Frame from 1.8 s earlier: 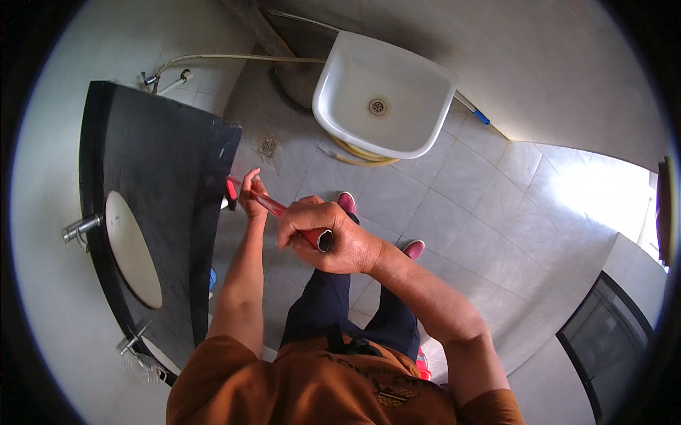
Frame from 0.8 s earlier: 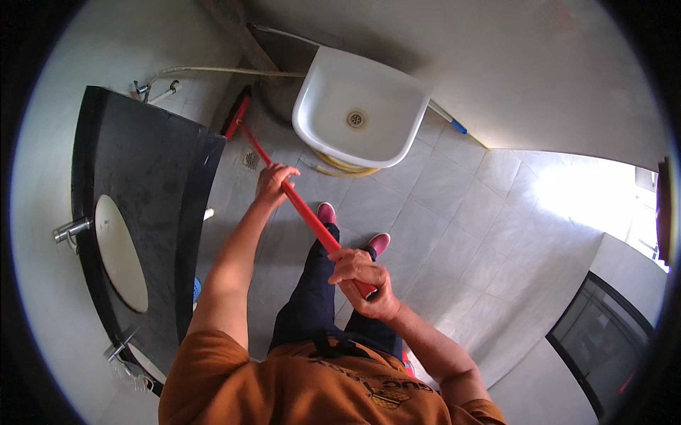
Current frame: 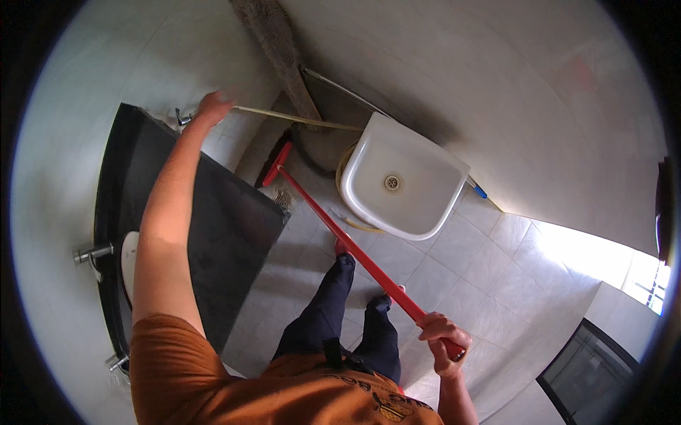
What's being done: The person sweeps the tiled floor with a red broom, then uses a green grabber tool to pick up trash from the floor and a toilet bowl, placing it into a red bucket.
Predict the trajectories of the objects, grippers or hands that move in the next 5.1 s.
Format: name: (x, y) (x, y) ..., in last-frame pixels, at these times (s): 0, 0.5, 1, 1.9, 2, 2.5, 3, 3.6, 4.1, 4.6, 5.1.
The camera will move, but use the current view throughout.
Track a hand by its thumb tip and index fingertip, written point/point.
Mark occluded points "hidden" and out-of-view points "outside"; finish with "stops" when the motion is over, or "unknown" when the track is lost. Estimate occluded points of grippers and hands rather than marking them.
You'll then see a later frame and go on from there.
red broom: (332, 226) (294, 149) (307, 157) (365, 214) (364, 236) (357, 328) (406, 416) outside (510, 311) (520, 210) (504, 152)
chrome tap handle: (180, 118) (174, 129) (171, 130) (172, 122) (173, 128) (211, 238) hidden hidden hidden hidden hidden
left hand: (234, 103)/(223, 92) (182, 122)/(174, 121) (169, 127)/(167, 130) (163, 116)/(171, 106) (198, 105)/(207, 89) (334, 310)/(349, 302) (383, 367)/(383, 363) (424, 394)/(433, 392) (528, 343)/(526, 344) (563, 229)/(557, 224) (542, 156)/(535, 154)
right hand: (432, 337)/(428, 339) (440, 333)/(444, 331) (442, 329)/(447, 325) (444, 334)/(442, 335) (423, 342)/(420, 341) (394, 408)/(395, 407) outside outside (413, 397)/(417, 392) (458, 393)/(460, 388) (467, 378)/(468, 374)

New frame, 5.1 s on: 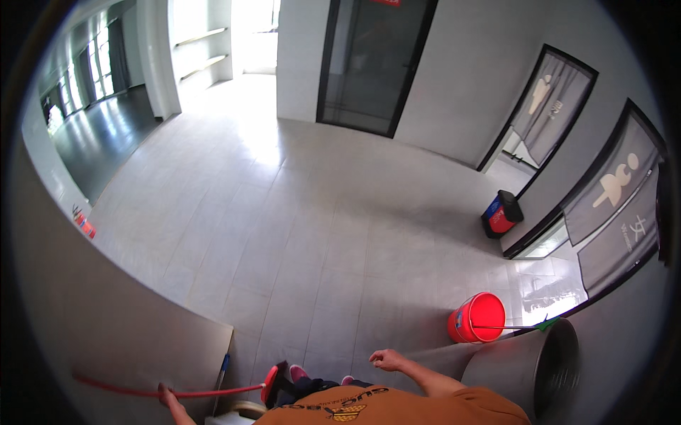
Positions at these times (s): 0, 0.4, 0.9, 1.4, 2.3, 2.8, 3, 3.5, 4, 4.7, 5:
red broom: (181, 395) (249, 388) hidden hidden hidden hidden (495, 322) stops
green-handled grabber tool: (513, 327) (513, 327) (513, 327) (513, 327) (523, 326) (524, 304) (514, 305) (512, 294) (520, 292) (516, 306) (518, 306)
red bucket: (478, 319) (478, 319) (478, 319) (478, 319) (478, 319) (478, 319) (478, 319) (478, 319) (478, 319) (464, 329) (463, 328)
left hand: (162, 381)/(164, 382) (227, 381)/(227, 384) (301, 302)/(300, 295) (356, 270)/(354, 268) (455, 239)/(454, 239) (485, 274)/(484, 275) (484, 287)/(483, 287) (471, 301)/(471, 298) (493, 305)/(493, 302) (473, 301)/(471, 298) (469, 299)/(468, 298)
right hand: (375, 362)/(372, 359) (378, 355)/(375, 353) (405, 354)/(402, 352) (437, 308)/(435, 307) (545, 333)/(553, 337) (525, 313)/(530, 313) (509, 308)/(515, 310) (516, 290)/(506, 289) (528, 298)/(514, 297) (524, 305)/(509, 307) (532, 297)/(513, 306)

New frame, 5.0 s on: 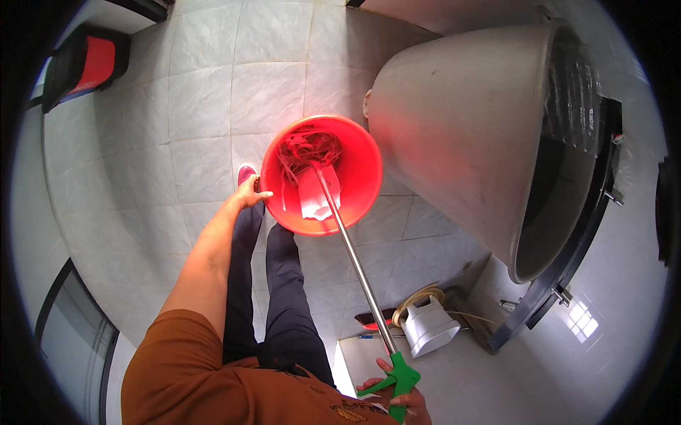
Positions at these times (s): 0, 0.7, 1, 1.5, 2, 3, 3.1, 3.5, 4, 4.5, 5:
green-handled grabber tool: (362, 278) (379, 328) (395, 334) outside hidden hidden hidden hidden hidden hidden hidden
red bucket: (321, 175) (335, 180) (302, 169) (129, 140) (97, 85) hidden hidden hidden hidden hidden hidden
left hand: (271, 195)/(263, 178) (317, 213)/(318, 214) (272, 169)/(273, 174) (89, 108)/(91, 119) unknown
right hand: (394, 399)/(378, 362) outside/(412, 402) outside/(432, 414) outside/(442, 423) (497, 325)/(474, 203) unknown

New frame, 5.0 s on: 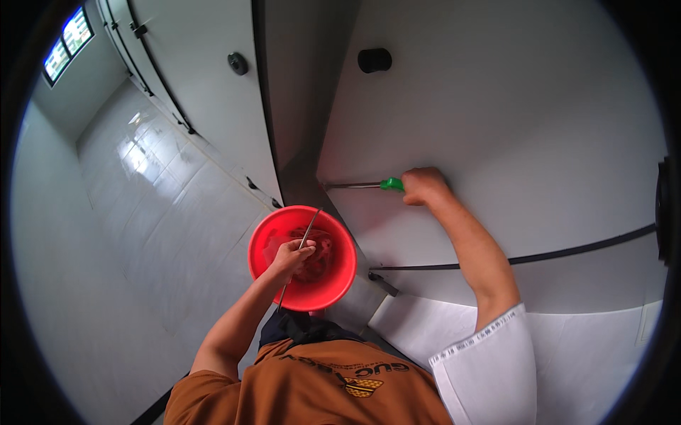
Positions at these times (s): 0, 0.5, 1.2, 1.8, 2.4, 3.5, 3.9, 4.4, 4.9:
green-handled grabber tool: (367, 186) (404, 159) (428, 193) (466, 166) (483, 150) (479, 151) (479, 162) (484, 172) (490, 164)
red bucket: (302, 258) (340, 196) (346, 190) (361, 140) (388, 117) (388, 121) (378, 134) (357, 134) (370, 126)
gray stall door with black knob: (468, 143) (503, 148) (522, 234) (503, 151) stops
left hand: (313, 246)/(313, 244) (359, 186)/(358, 189) (338, 177)/(337, 178) (348, 124)/(347, 126) (368, 107)/(365, 109) (363, 111)/(360, 113) (353, 122)/(351, 124) (341, 130)/(339, 130) (344, 124)/(340, 111)
right hand: (419, 196)/(417, 192) (434, 197)/(435, 193) (423, 234)/(424, 236) (451, 196)/(452, 196) (479, 161)/(476, 162) (474, 157)/(472, 157) (474, 171)/(473, 172) (485, 195)/(484, 197) (499, 189)/(497, 192)

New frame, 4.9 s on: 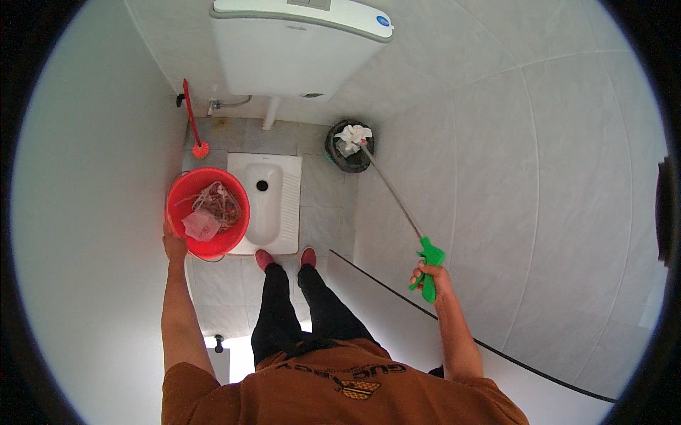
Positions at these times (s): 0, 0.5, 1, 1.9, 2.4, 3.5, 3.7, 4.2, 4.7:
green-handled grabber tool: (399, 202) (401, 199) (400, 199) (346, 216) (307, 251) (329, 197) (344, 187) (354, 178) (334, 177)
wad of white tissues: (352, 138) (354, 139) (350, 132) (244, 128) (212, 198) (228, 212) stops
small white tissue scrap: hidden hidden (316, 135) (316, 135) (316, 135) (316, 135) (316, 135) (332, 132) (225, 122)
left hand: (183, 232)/(167, 219) (211, 265)/(195, 248) (218, 259)/(207, 242) (227, 259)/(222, 255) (229, 265)/(217, 251) (230, 302)/(218, 295) (242, 309)/(230, 303) (247, 304)/(236, 296) (248, 288)/(238, 281)
right hand: (420, 263)/(420, 263) (426, 267)/(426, 268) (420, 276)/(420, 274) (434, 327)/(432, 317) (410, 339)/(403, 329) (356, 251)/(355, 250) (361, 236)/(359, 235) (359, 215)/(358, 215) (409, 243)/(408, 239)

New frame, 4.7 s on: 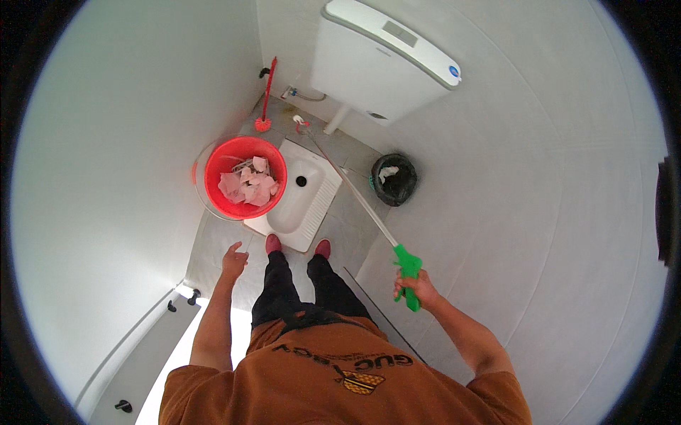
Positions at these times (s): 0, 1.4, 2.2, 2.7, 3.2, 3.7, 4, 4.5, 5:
green-handled grabber tool: (362, 199) (420, 233) (418, 222) (420, 215) (430, 216) (419, 214) (427, 213) (422, 203) (429, 210)
left hand: (246, 255)/(240, 246) (234, 259)/(229, 250) (236, 263)/(230, 252) (234, 265)/(228, 254) (241, 260)/(236, 249) (233, 264)/(227, 253) (241, 261)/(235, 251) (233, 266)/(227, 256) (241, 257)/(235, 248)
right hand: (398, 280)/(398, 277) (426, 292)/(426, 292) (417, 258)/(416, 259) (422, 246)/(420, 247) (440, 261)/(438, 260) (427, 245)/(427, 246) (439, 253)/(438, 253) (424, 224)/(422, 224) (438, 248)/(436, 247)

